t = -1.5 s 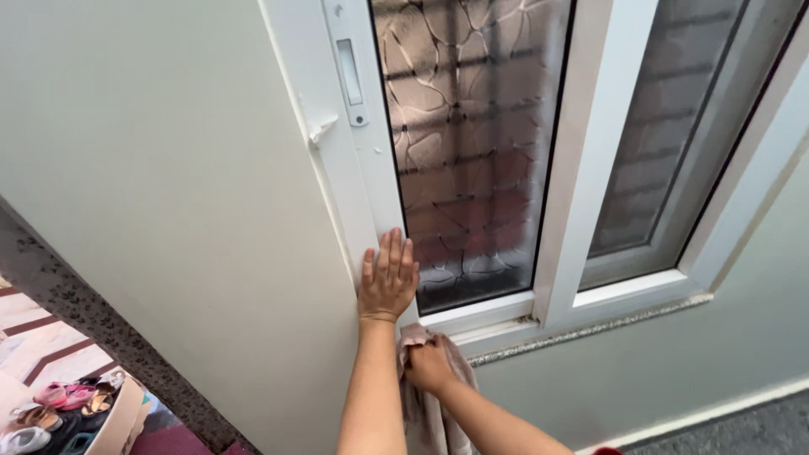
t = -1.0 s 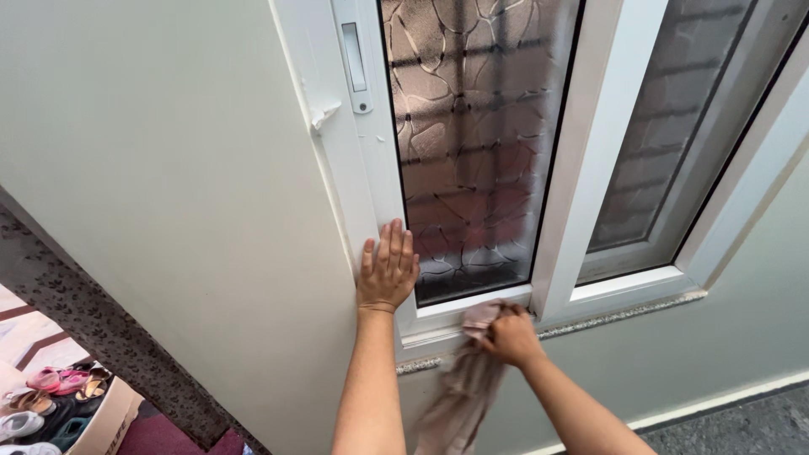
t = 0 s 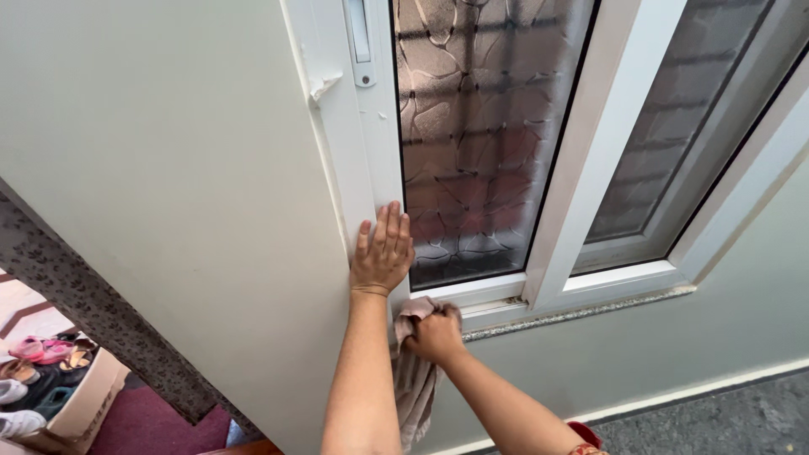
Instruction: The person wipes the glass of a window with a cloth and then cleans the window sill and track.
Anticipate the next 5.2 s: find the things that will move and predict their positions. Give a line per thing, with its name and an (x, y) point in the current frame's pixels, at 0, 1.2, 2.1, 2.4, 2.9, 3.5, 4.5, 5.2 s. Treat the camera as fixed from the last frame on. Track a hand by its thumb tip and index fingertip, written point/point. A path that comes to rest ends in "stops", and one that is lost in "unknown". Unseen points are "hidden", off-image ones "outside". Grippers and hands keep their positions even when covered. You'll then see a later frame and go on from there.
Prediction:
pale pink cloth: (412, 369) (499, 360) (430, 324) (470, 284) (474, 329) (480, 366) (469, 402) (484, 393)
sliding window panel with patterned glass: (475, 136) (475, 136) (475, 136) (475, 136) (475, 136) (475, 136) (481, 143) (540, 141)
left hand: (406, 240)/(404, 214) (405, 243)/(403, 214) (405, 245)/(403, 217) (429, 255)/(417, 223) (440, 268)/(435, 262) (492, 266)/(480, 244) (438, 81)/(387, 46) (529, 127)/(533, 60)
right hand: (409, 340)/(419, 326) (490, 322)/(509, 313) (472, 266)/(453, 265) (528, 218)/(492, 210) (513, 290)/(495, 284) (512, 273)/(521, 252) (469, 327)/(470, 309) (488, 333)/(488, 316)

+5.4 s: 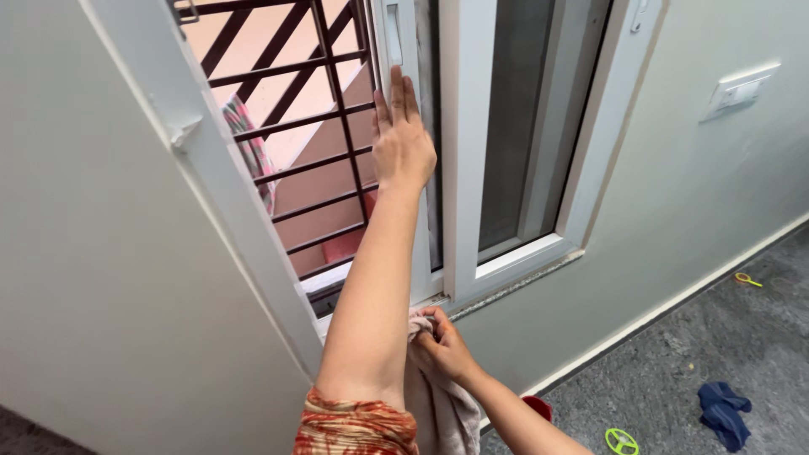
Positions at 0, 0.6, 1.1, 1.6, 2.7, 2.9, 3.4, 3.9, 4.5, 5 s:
pale pink cloth: (436, 394) (396, 345) (404, 328) (411, 351) (412, 318) (406, 350) (409, 327) (414, 332) (403, 359) (397, 352)
sliding window panel with patterned glass: (427, 126) (424, 149) stops
left hand: (413, 128)/(401, 74) (406, 115)/(394, 67) (280, 140)/(249, 100) (276, 148)/(262, 122) (281, 154)/(271, 141) (282, 159)/(272, 147) (282, 160)/(271, 151) (281, 159)/(272, 154) (281, 161)/(271, 160) (284, 160)/(275, 161)
right hand: (419, 333)/(416, 317) (386, 273)/(394, 262) (345, 335)/(344, 314) (379, 308)/(391, 298) (342, 329)/(346, 322) (385, 306)/(397, 301) (334, 326)/(338, 323) (357, 319)/(365, 312) (363, 318)/(375, 300) (349, 334)/(347, 319)

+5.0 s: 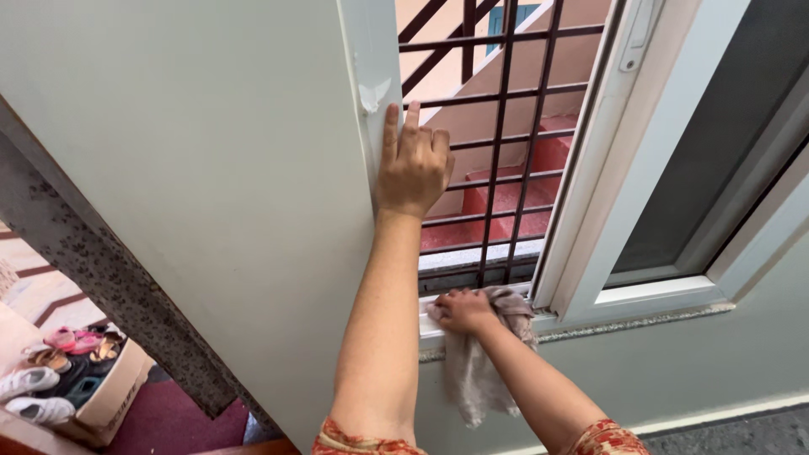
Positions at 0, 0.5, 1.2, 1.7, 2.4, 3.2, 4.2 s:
pale pink cloth: (478, 354) (476, 359) (470, 363) (485, 335) (488, 334) (487, 336) (487, 366)
right hand: (435, 320)/(435, 305) (433, 311)/(438, 308) (438, 316)/(437, 305) (417, 323)/(413, 304) (421, 325)/(413, 309) (423, 328)/(417, 314) (467, 306)/(477, 299)

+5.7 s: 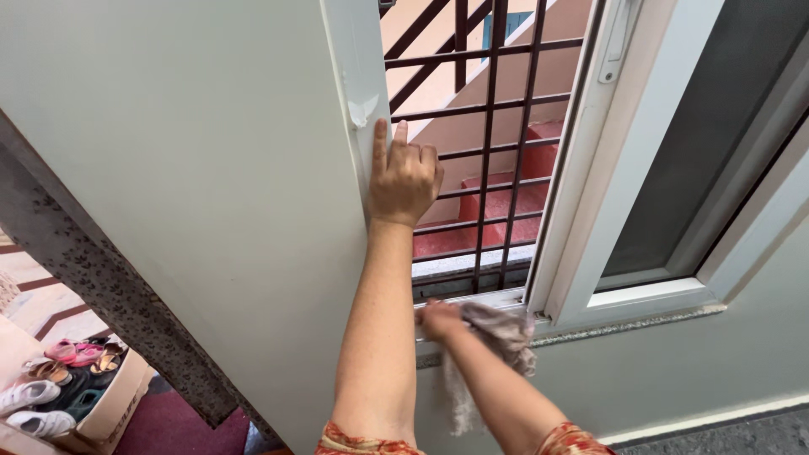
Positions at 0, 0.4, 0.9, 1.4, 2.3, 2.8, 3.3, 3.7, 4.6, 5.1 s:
pale pink cloth: (493, 341) (477, 367) (478, 361) (484, 368) (478, 328) (469, 273) (471, 248) (464, 220) (469, 271) (466, 286)
left hand: (432, 152)/(419, 153) (432, 151)/(420, 155) (430, 153)/(419, 156) (435, 151)/(423, 157) (461, 266)/(456, 264) (441, 200)/(442, 198) (428, 157)/(427, 134) (405, 128)/(387, 79) (376, 134)/(374, 86) (370, 132)/(372, 86)
right hand: (425, 323)/(422, 319) (465, 307)/(474, 303) (431, 317)/(439, 316) (450, 310)/(457, 313) (473, 255)/(472, 239) (507, 230)/(492, 230) (459, 184)/(468, 150) (400, 185)/(405, 151) (456, 171)/(457, 144) (454, 187)/(458, 159)

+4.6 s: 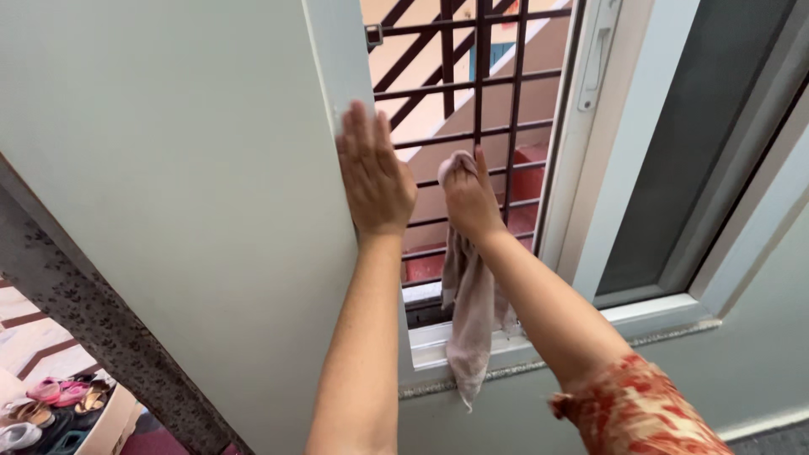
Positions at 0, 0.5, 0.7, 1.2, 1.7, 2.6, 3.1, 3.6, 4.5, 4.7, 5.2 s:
pale pink cloth: (470, 291) (469, 306) (462, 295) (476, 299) (437, 299) (439, 304) (452, 309) (444, 311) stops
left hand: (378, 159)/(377, 115) (373, 157)/(375, 114) (379, 154)/(379, 116) (378, 156)/(378, 117) (381, 154)/(380, 117) (386, 158)/(384, 114) (386, 162)/(385, 120) (388, 162)/(390, 123) (396, 158)/(394, 124) (390, 159)/(390, 125) (396, 160)/(396, 129)
right hand: (454, 193)/(454, 166) (453, 208)/(455, 181) (454, 188)/(455, 171) (446, 195)/(438, 178) (386, 202)/(380, 189) (382, 196)/(371, 191) (460, 234)/(459, 215) (429, 235)/(420, 226) (434, 236)/(426, 225) (398, 244)/(390, 229) (416, 238)/(413, 228)

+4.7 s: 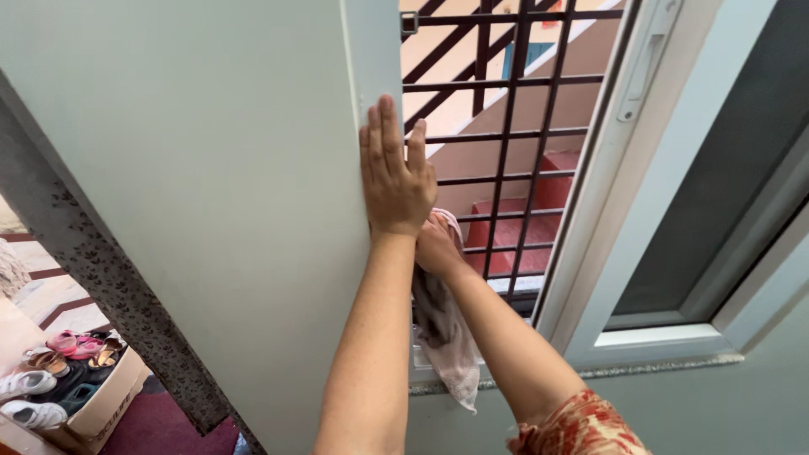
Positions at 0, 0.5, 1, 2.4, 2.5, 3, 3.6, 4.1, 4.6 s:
pale pink cloth: (444, 316) (450, 316) (455, 314) (447, 292) (447, 317) (440, 302) (437, 324) (441, 288) (455, 312)
left hand: (413, 152)/(417, 118) (419, 155)/(422, 123) (422, 152)/(424, 125) (665, 449)/(710, 397) (680, 444)/(730, 402) (664, 426)/(711, 409) (632, 400)/(663, 386) (542, 208)/(553, 203) (446, 180)/(437, 163)
right hand: (409, 240)/(404, 224) (428, 236)/(427, 226) (450, 237)/(444, 219) (433, 234)/(429, 220) (434, 245)/(431, 224) (425, 237)/(421, 219) (425, 259)/(426, 239) (434, 237)/(431, 222) (448, 236)/(451, 215)

